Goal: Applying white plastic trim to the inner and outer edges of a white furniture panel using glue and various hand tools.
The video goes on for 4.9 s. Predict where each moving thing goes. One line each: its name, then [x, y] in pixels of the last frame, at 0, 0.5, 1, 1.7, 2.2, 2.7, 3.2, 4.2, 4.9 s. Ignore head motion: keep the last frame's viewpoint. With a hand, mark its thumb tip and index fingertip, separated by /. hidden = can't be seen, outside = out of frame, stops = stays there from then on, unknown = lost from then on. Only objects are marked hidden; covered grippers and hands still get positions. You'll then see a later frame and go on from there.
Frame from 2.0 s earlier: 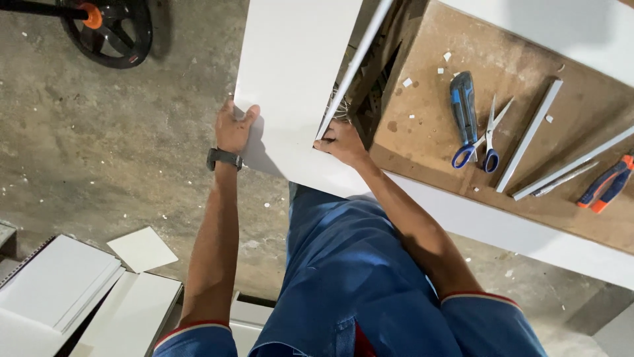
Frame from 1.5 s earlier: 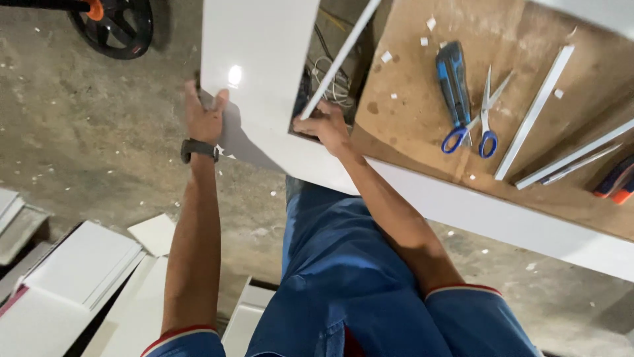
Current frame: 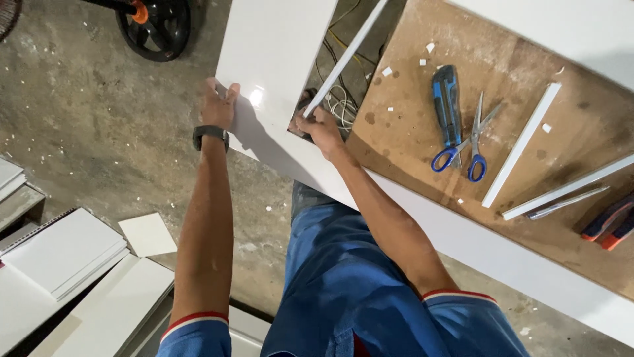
white panel with rectangular cutout: [275, 50] [278, 48] [278, 62] [276, 62] [278, 66] [283, 55] [287, 39] [288, 19] outside
white plastic trim strip: [349, 54] [349, 55] [330, 55] [328, 57] [328, 56] [333, 47] [342, 33] [324, 36] [336, 83]
left hand: [236, 88]/[221, 84] [239, 88]/[219, 81] [245, 87]/[225, 83] [244, 84]/[218, 76] [245, 86]/[216, 78] [251, 85]/[226, 74] [244, 78]/[228, 67] [244, 79]/[248, 62] [338, 83]/[340, 82]
right hand: [297, 119]/[297, 117] [297, 124]/[300, 111] [295, 123]/[298, 110] [293, 121]/[297, 101] [290, 120]/[302, 105] [293, 120]/[299, 104] [322, 58]/[345, 37] outside [300, 131]/[326, 117]

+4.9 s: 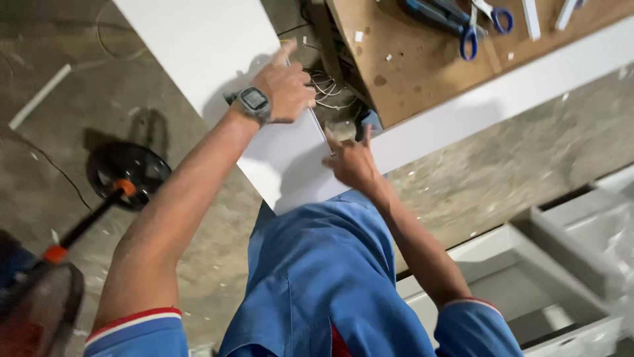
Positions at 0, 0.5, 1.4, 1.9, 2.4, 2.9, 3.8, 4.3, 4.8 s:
white panel with rectangular cutout: [223, 64] [290, 85] [293, 75] [288, 46] [264, 41] [341, 114] [343, 125] stops
white plastic trim strip: [305, 99] [321, 89] [289, 46] [280, 42] [265, 46] [302, 64] [296, 81] [304, 91] [326, 111]
left hand: [307, 98]/[307, 96] [331, 106]/[321, 105] [325, 103]/[328, 106] [315, 105]/[326, 102] [302, 107]/[319, 103] [305, 81]/[318, 77] [281, 61]/[293, 58] [268, 35]/[289, 46] [286, 33]/[293, 49]
right hand: [322, 160]/[325, 128] [297, 178]/[352, 133] [316, 154]/[335, 151] [312, 153]/[335, 148] [312, 152]/[335, 147] [296, 121]/[332, 94] [298, 118]/[317, 92] [298, 110]/[304, 85] [281, 85]/[300, 49]

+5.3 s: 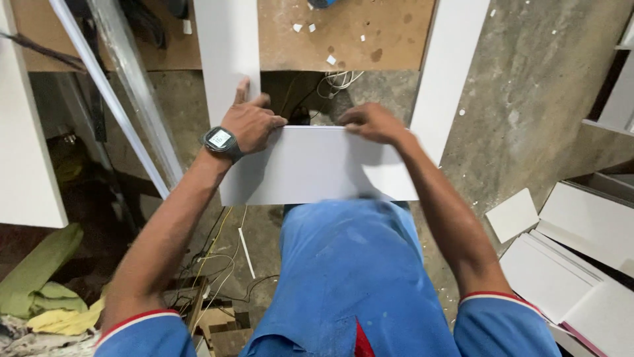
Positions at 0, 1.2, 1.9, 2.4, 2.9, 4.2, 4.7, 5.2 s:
white panel with rectangular cutout: [322, 164] [322, 164] [322, 164] [322, 164] [322, 164] [277, 176] [290, 175] [352, 152]
white plastic trim strip: [332, 126] [319, 127] [323, 131] [324, 131] [324, 122] [313, 137] [320, 135] [347, 114]
left hand: [263, 128]/[283, 126] [264, 128]/[287, 124] [264, 135]/[293, 127] [284, 143]/[308, 125] [308, 148]/[317, 115] [350, 146]/[366, 127] [371, 138]/[382, 129] [320, 141]/[324, 108]
right hand: [347, 129]/[339, 119] [341, 133]/[331, 122] [345, 135]/[334, 128] [347, 137]/[333, 128] [337, 170]/[343, 117] [418, 106]/[418, 105] [421, 106]/[417, 104] [385, 136]/[395, 98]

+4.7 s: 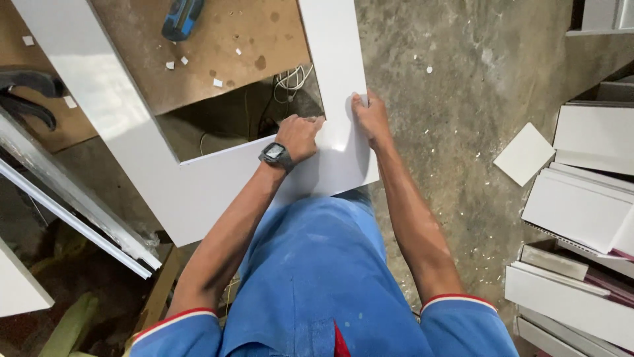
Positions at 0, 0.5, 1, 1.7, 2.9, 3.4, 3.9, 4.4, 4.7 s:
white panel with rectangular cutout: [238, 186] [291, 152] [282, 158] [286, 178] [234, 159] [244, 161] [287, 159] [294, 161] [291, 164]
white plastic trim strip: [253, 143] [268, 118] [272, 121] [288, 135] [238, 129] [261, 181] stops
left hand: [313, 134]/[322, 122] [263, 147]/[257, 114] [195, 146]/[210, 137] [193, 130]/[219, 118] [319, 130]/[319, 112] [318, 169]/[287, 171] [308, 179]/[297, 179] [308, 182]/[299, 182] [306, 184]/[297, 185]
right hand: [355, 93]/[352, 91] [324, 129]/[323, 90] [333, 126]/[331, 109] [272, 137]/[263, 132] [384, 79]/[385, 50] [295, 105]/[291, 105] [221, 125]/[223, 122] [219, 132]/[224, 132] [224, 126]/[235, 119]

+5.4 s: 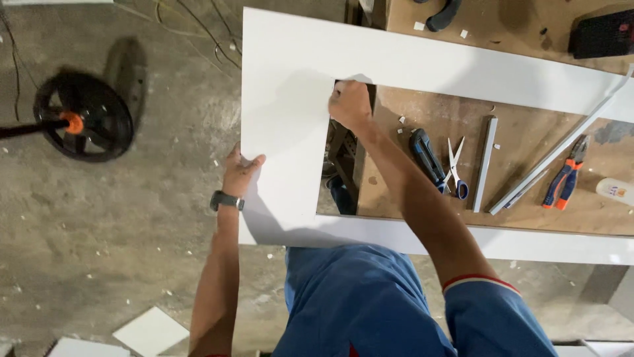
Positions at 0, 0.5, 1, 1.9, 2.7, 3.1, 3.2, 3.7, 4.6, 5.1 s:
white panel with rectangular cutout: [285, 144] [284, 145] [285, 146] [284, 146] [289, 148] [290, 145] [288, 144] [286, 141] [289, 123] [278, 125]
left hand: [266, 154]/[256, 138] [266, 156]/[257, 142] [267, 156]/[260, 141] [264, 156]/[253, 145] [267, 149]/[246, 138] [269, 150]/[247, 139] [267, 149]/[248, 139] [266, 146]/[250, 139] [267, 135]/[253, 128] [258, 143]/[250, 129]
right hand: [340, 94]/[337, 100] [336, 100]/[332, 106] [335, 107]/[331, 110] [331, 126]/[323, 124] [331, 142]/[323, 144] [330, 141]/[329, 146] [329, 146]/[327, 150] [326, 150]/[326, 151] [324, 161]/[325, 148] [335, 74]/[333, 73]

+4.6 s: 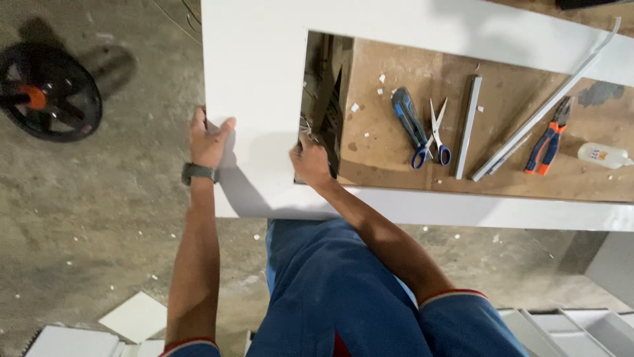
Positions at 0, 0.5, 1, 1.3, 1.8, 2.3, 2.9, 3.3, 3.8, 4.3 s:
white panel with rectangular cutout: [256, 107] [244, 110] [247, 102] [273, 84] stops
small glue bottle: [603, 155] [603, 155] [603, 155] [603, 155] [603, 155] [603, 155] [603, 155] [603, 155] [603, 155] [544, 152]
left hand: [234, 120]/[218, 112] [224, 128]/[216, 113] [234, 119]/[205, 89] [267, 67]/[260, 43] [302, 46]/[315, 38] [305, 73]/[315, 67] [284, 46]/[288, 29] [302, 85]/[320, 51] [297, 120]/[294, 83] [291, 158]/[292, 124]
right hand: [298, 146]/[298, 132] [305, 52]/[303, 51] [307, 64]/[301, 70] [302, 73]/[304, 84] [302, 89]/[305, 98] [306, 109]/[304, 115] [301, 110]/[302, 114] [303, 106]/[305, 95] [488, 189]/[488, 190] [533, 143]/[548, 151]

